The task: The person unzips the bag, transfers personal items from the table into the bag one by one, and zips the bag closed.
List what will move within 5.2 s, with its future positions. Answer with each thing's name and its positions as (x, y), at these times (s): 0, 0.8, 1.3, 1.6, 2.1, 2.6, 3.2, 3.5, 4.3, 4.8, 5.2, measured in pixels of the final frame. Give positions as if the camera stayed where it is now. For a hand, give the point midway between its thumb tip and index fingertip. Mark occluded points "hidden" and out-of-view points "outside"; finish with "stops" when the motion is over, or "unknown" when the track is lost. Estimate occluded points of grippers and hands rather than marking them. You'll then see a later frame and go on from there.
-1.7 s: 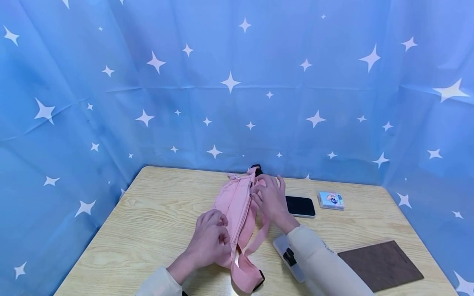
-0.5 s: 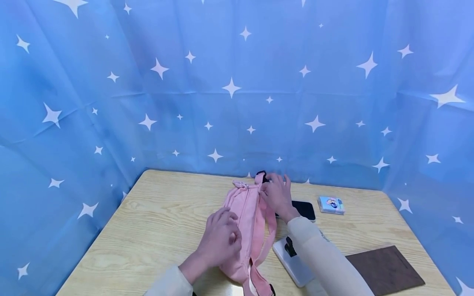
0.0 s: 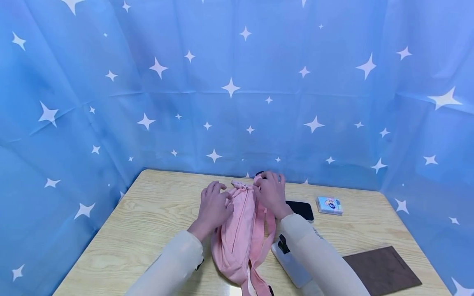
left hand: (237, 202) (237, 202) (241, 195) (248, 191) (244, 193) (237, 192) (236, 190) (236, 188) (234, 181) (235, 185) (237, 194)
right hand: (261, 188) (249, 192) (257, 190) (257, 190) (257, 190) (250, 195) (248, 209) (249, 217) (255, 246) (260, 230) (253, 212)

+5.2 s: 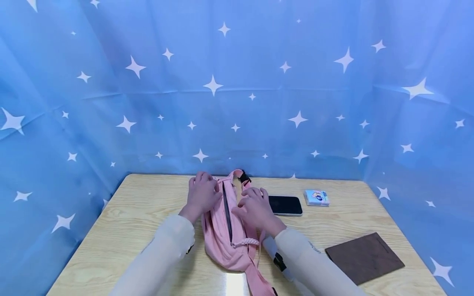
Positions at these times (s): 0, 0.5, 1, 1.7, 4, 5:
brown leather wallet: (364, 257) (364, 257) (364, 257) (364, 257) (359, 257) (341, 244)
left hand: (224, 193) (226, 198) (221, 209) (209, 184) (212, 189) (213, 191)
right hand: (242, 210) (243, 212) (243, 206) (253, 205) (351, 232) unknown

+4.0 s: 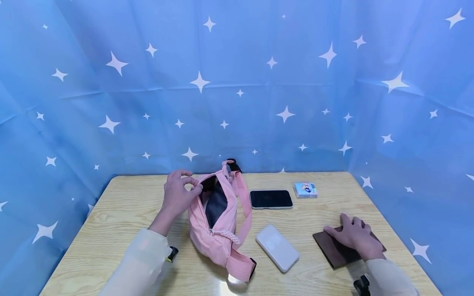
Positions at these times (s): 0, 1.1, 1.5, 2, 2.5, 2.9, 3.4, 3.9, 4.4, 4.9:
brown leather wallet: (347, 244) (331, 233) (325, 229) (326, 229) (323, 226) (317, 215) (287, 197) (248, 184) (233, 180) (225, 191)

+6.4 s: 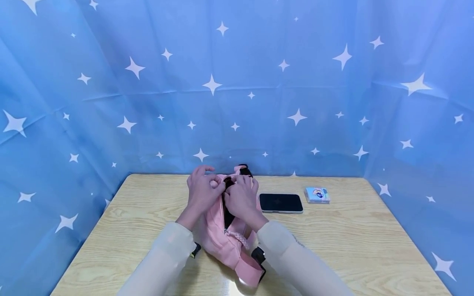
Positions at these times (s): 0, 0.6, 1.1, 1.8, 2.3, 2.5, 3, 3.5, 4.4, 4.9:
pink waist bag: (224, 222) (223, 220) (231, 216) stops
left hand: (227, 185) (222, 186) (219, 190) (221, 189) (219, 191) stops
right hand: (232, 194) (237, 195) (250, 183) (247, 181) (280, 184) (289, 188) (290, 196) stops

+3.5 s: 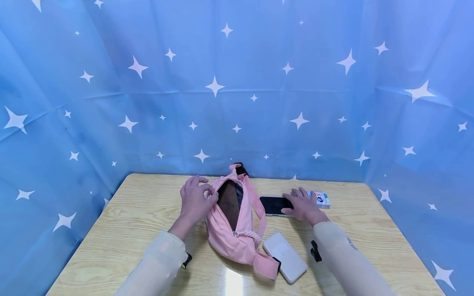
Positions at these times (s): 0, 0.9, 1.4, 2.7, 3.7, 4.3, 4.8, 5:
black-screened smartphone: (280, 206) (281, 207) (281, 207) (277, 199) (239, 190) (237, 195) (237, 202) (235, 201)
right hand: (289, 202) (291, 205) (291, 203) (286, 193) (251, 186) (249, 196) (250, 201) (248, 201)

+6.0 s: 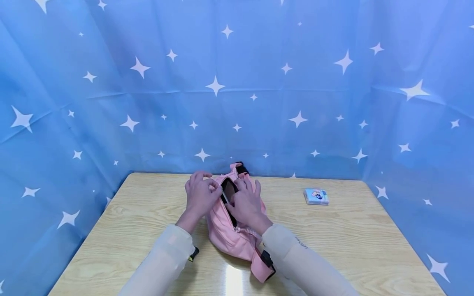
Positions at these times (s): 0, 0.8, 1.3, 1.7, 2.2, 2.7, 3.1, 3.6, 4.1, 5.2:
left hand: (225, 189) (224, 187) (220, 185) (216, 184) (214, 194) (215, 200) stops
right hand: (235, 207) (233, 210) (247, 196) (269, 191) (304, 192) (322, 193) (323, 191) (322, 194) (322, 196) (319, 197)

